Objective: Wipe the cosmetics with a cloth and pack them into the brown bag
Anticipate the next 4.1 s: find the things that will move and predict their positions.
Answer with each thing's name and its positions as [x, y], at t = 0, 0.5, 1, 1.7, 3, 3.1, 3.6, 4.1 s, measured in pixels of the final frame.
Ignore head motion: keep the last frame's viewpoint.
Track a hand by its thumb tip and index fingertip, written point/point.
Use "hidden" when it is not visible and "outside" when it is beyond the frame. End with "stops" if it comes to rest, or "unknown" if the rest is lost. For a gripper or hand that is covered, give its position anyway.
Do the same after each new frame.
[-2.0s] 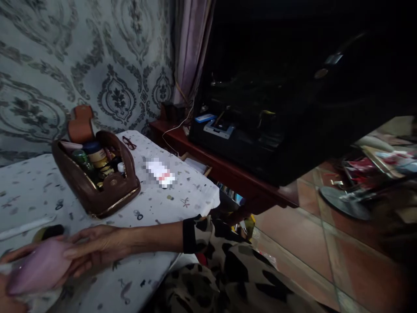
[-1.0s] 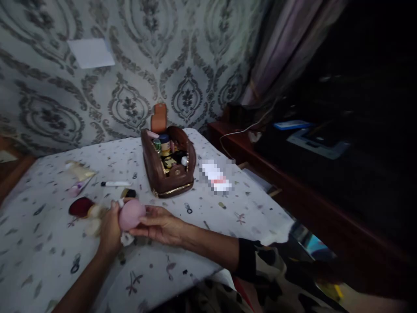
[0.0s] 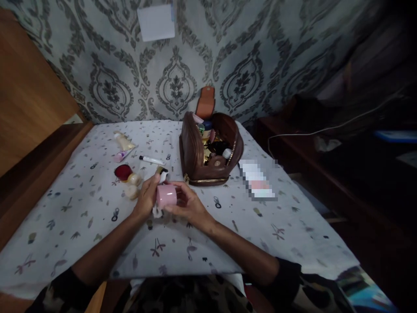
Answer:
pink cosmetic jar: [167, 196] [170, 201] [221, 137] [209, 134] [208, 139] stops
white wiping cloth: [157, 209] [161, 208] [164, 206] [164, 209] [167, 216] [169, 212] [118, 166] hidden
left hand: [162, 172]/[166, 186] [169, 178]/[166, 187] [173, 178]/[175, 190] [174, 180]/[176, 193] [182, 191]/[175, 206] [182, 191]/[174, 204] [124, 159]/[128, 158] [134, 167]/[131, 166]
right hand: [164, 208]/[167, 185] [169, 213]/[164, 187] [218, 140]/[227, 121] [211, 139]/[212, 127] [210, 132]/[208, 130] [204, 137]/[202, 140] [162, 192]/[163, 197] [157, 198]/[161, 203]

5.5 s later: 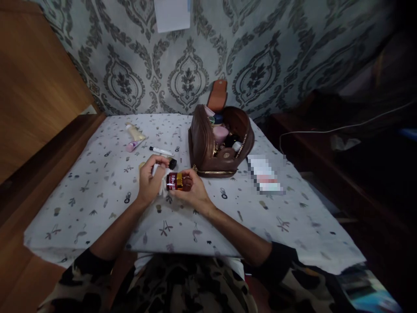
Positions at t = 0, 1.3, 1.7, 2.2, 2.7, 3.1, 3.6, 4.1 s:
white wiping cloth: [158, 177] [171, 197] [167, 184] [176, 176] [170, 169] [186, 185] [173, 179] [174, 174]
red jar with gold lid: [178, 182] [183, 180] [175, 196] [189, 180] [181, 175] [182, 174] stops
left hand: [164, 163]/[168, 164] [168, 161]/[179, 165] [159, 154]/[174, 164] [181, 169]/[183, 163] [169, 164]/[175, 159] [185, 182]/[195, 169] [171, 163]/[178, 159] [174, 169]/[180, 160]
right hand: [168, 193]/[179, 177] [171, 192]/[182, 175] [165, 211]/[165, 180] [184, 181]/[183, 171] [185, 174]/[179, 170] [184, 175]/[181, 171] [190, 172]/[182, 171] [180, 180]/[179, 171]

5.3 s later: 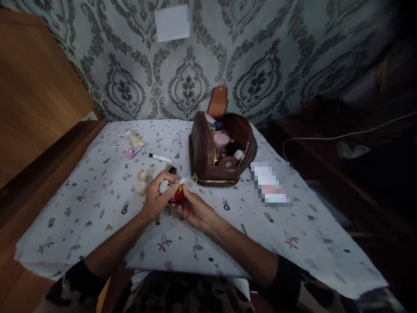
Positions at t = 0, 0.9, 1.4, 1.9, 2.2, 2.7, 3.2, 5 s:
white wiping cloth: [166, 186] [175, 177] [173, 181] [175, 184] [173, 183] [166, 189] [162, 187] [167, 206]
left hand: [177, 183]/[175, 185] [174, 179]/[178, 173] [175, 179]/[176, 179] [167, 172]/[171, 185] [164, 170]/[167, 186] [163, 173]/[177, 182] [151, 164]/[160, 187] [172, 170]/[181, 193]
right hand: [182, 185]/[173, 191] [184, 189]/[172, 187] [188, 182]/[172, 188] [171, 210]/[172, 191] [171, 205]/[172, 194] [177, 198]/[176, 188] [170, 205]/[171, 192] [171, 201]/[177, 176]

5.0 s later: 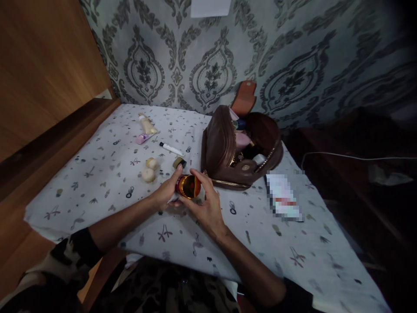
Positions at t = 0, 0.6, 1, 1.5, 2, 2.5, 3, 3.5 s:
white wiping cloth: [173, 198] [173, 199] [175, 193] [177, 187] [176, 178] [173, 180] [178, 185] hidden
red jar with gold lid: [188, 186] [188, 190] [190, 187] [189, 181] [182, 187] [184, 184] [186, 192] [181, 193]
left hand: [184, 162]/[190, 188] [191, 170]/[188, 188] [185, 165]/[185, 179] [184, 165]/[193, 167] [184, 165]/[181, 176] [180, 185]/[179, 174] [190, 172]/[179, 180] unknown
right hand: [179, 194]/[189, 170] [176, 198]/[194, 168] [180, 193]/[193, 176] [182, 191]/[195, 173] [174, 200]/[186, 175] [180, 193]/[187, 178] [170, 202]/[185, 183] [171, 208]/[180, 178]

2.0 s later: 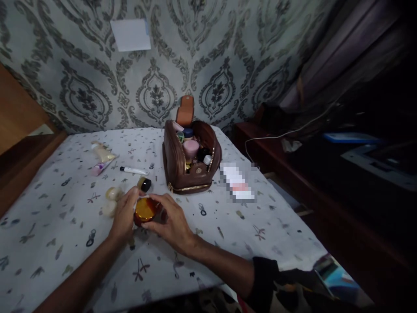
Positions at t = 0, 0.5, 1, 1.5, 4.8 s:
red jar with gold lid: [146, 210] [148, 205] [153, 213] [147, 216] [189, 153]
left hand: [141, 187]/[143, 199] [145, 208]/[142, 197] [149, 192]/[143, 203] unknown
right hand: [139, 227]/[146, 196] [144, 217]/[150, 198] [137, 231]/[150, 203] [138, 237]/[144, 200] [192, 155]/[188, 149]

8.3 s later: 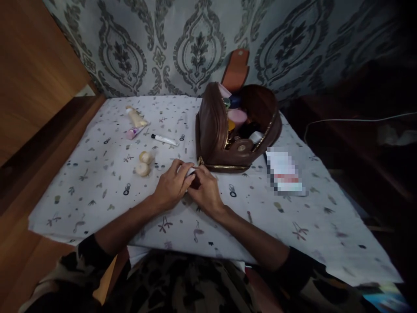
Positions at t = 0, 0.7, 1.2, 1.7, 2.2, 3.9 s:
white wiping cloth: [190, 172] [175, 171] [183, 169] [177, 174] [184, 174] [180, 161]
small jar with black lid: [195, 182] [180, 174] [184, 176] [177, 182] [178, 182] [187, 175]
left hand: [192, 174]/[193, 167] [175, 155]/[181, 169] [182, 168]/[190, 165] [177, 162]/[179, 176] [183, 167]/[186, 178] [181, 166]/[188, 153]
right hand: [188, 180]/[186, 177] [180, 183]/[183, 169] [191, 175]/[186, 173] [184, 188]/[183, 178] [187, 187]/[185, 173] [192, 174]/[191, 171]

